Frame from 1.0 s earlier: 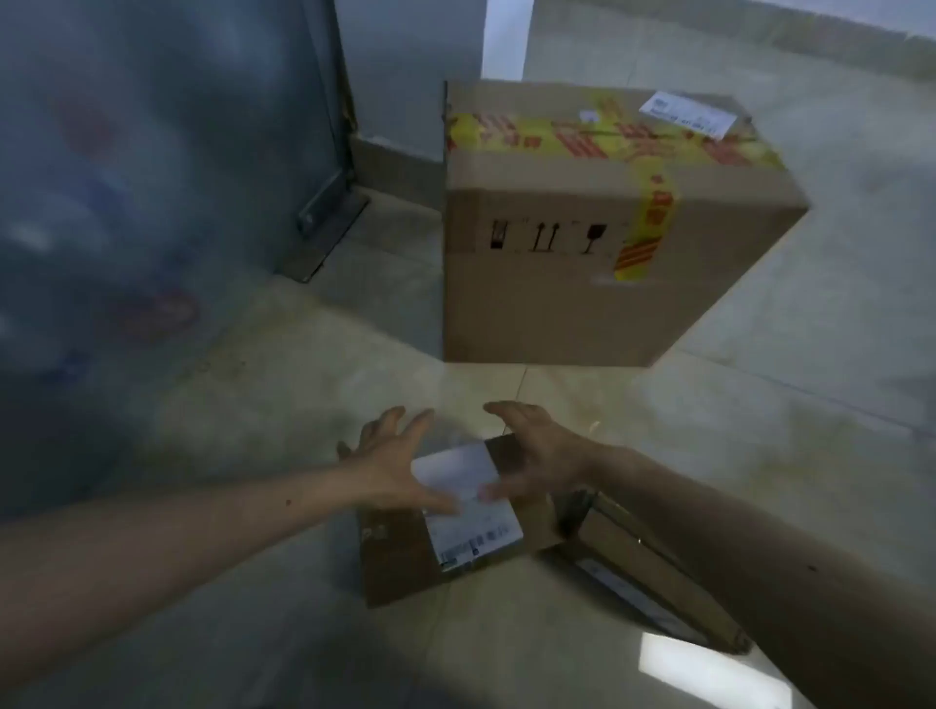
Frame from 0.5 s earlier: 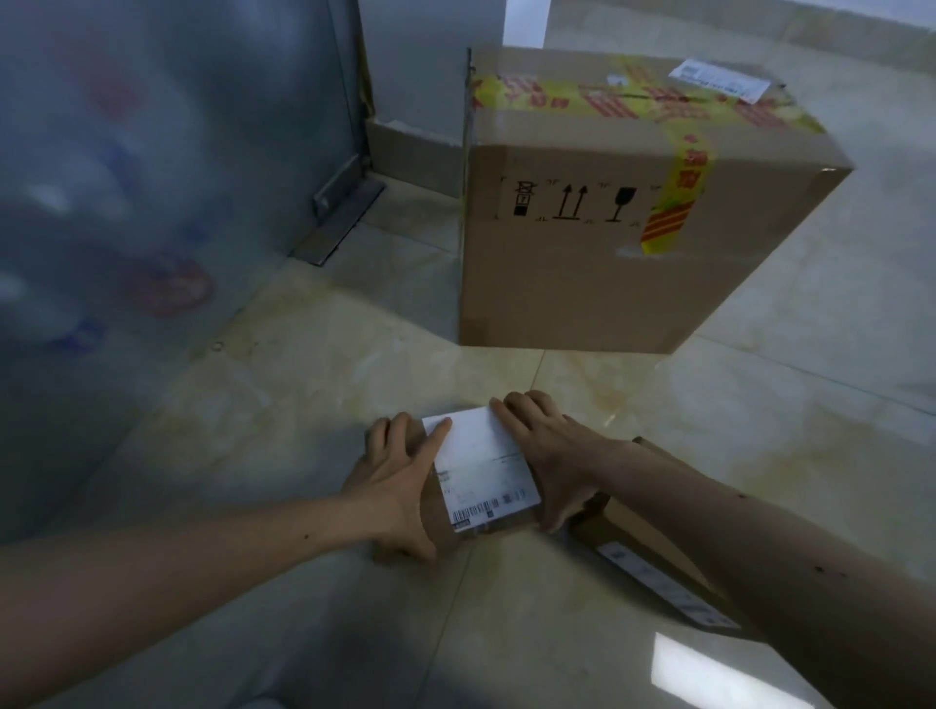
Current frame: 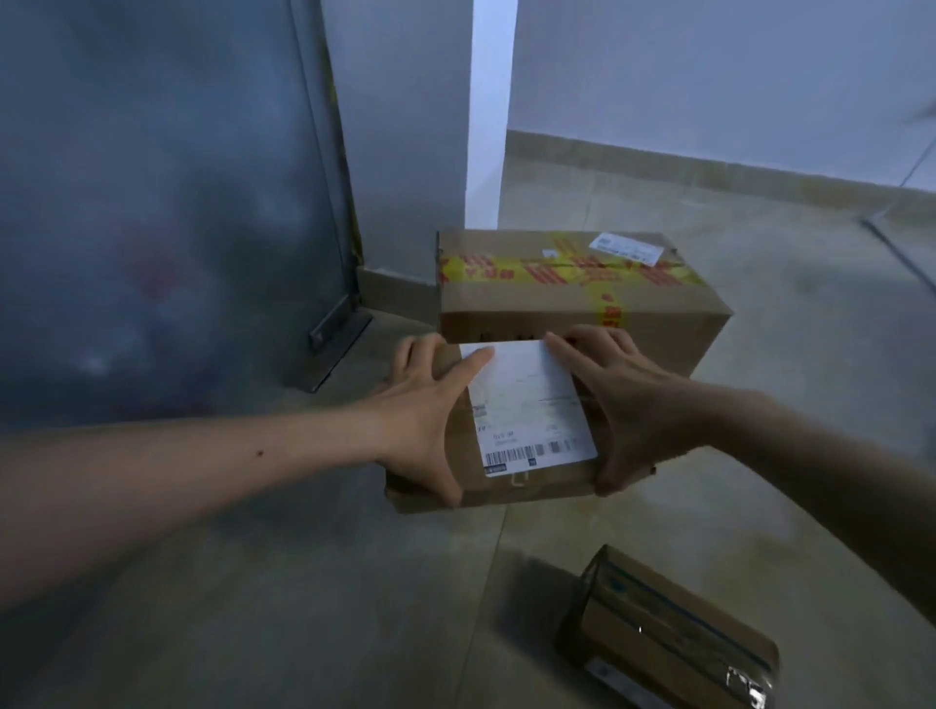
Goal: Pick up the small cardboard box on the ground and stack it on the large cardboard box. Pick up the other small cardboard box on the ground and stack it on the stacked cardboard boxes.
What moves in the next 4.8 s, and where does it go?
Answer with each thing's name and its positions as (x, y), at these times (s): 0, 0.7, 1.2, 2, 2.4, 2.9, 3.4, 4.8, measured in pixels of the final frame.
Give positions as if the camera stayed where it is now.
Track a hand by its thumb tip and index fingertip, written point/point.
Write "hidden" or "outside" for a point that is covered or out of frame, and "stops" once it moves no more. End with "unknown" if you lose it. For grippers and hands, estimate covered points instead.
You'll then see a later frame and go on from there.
small flat cardboard box with white label: (515, 424) (599, 204) (585, 229) stops
small cardboard box with blue-edged clear tape: (670, 637) (670, 637) (670, 637) (670, 637) (662, 642) (704, 461) (743, 106) (600, 124)
left hand: (464, 493)/(487, 339) (550, 235)/(583, 135) (551, 246)/(557, 171) (638, 592)/(656, 482) (615, 657)/(645, 543) (649, 491)/(680, 363) (691, 105)/outside (497, 246)/(461, 142)
right hand: (582, 487)/(542, 328) (655, 250)/(621, 142) (628, 253)/(614, 175) (674, 591)/(677, 490) outside/(707, 578) (783, 554)/(781, 412) (876, 132)/outside (715, 199)/(743, 179)

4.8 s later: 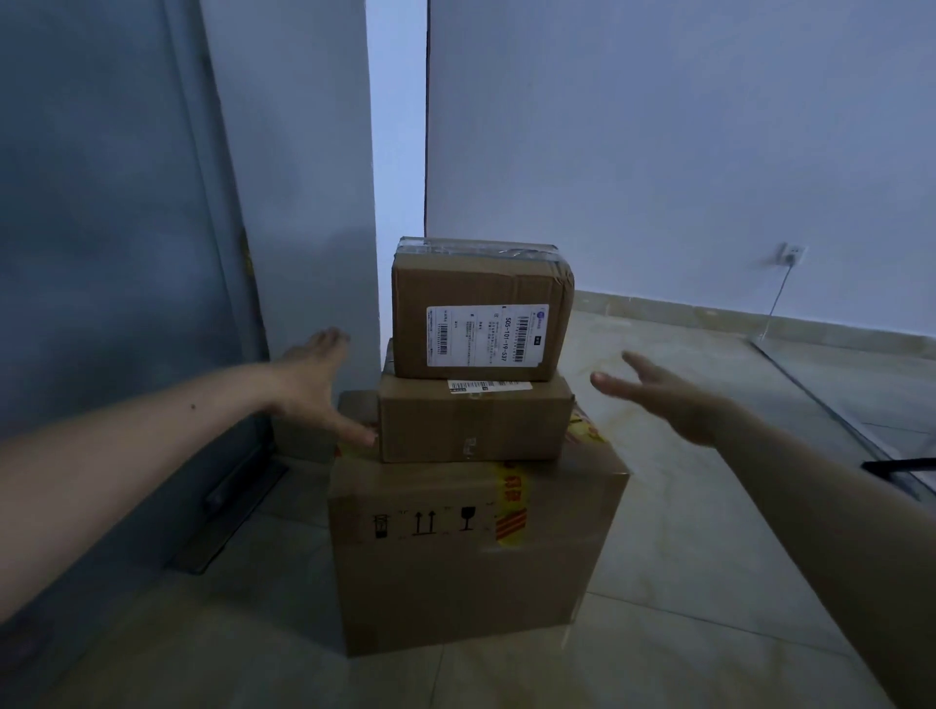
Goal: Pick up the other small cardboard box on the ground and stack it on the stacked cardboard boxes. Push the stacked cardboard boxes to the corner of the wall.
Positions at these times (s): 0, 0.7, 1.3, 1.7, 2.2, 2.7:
small flat cardboard box with white label: (474, 409) (474, 409) (411, 422) (279, 433) (206, 427) (226, 399)
small cardboard box with blue-edged clear tape: (480, 310) (480, 310) (418, 311) (276, 312) (189, 309) (206, 293)
large cardboard box with yellow and red tape: (471, 526) (468, 534) (412, 542) (305, 560) (243, 558) (251, 519)
left hand: (376, 437)/(348, 328) (414, 505)/(372, 426) (355, 517)/(309, 438) (232, 546)/(165, 470) (162, 567)/(109, 496) (217, 530)/(163, 460)
right hand: (584, 382)/(614, 353) (551, 497)/(583, 433) (491, 491)/(526, 425) (387, 480)/(413, 410) (330, 452)/(333, 390) (338, 420)/(353, 373)

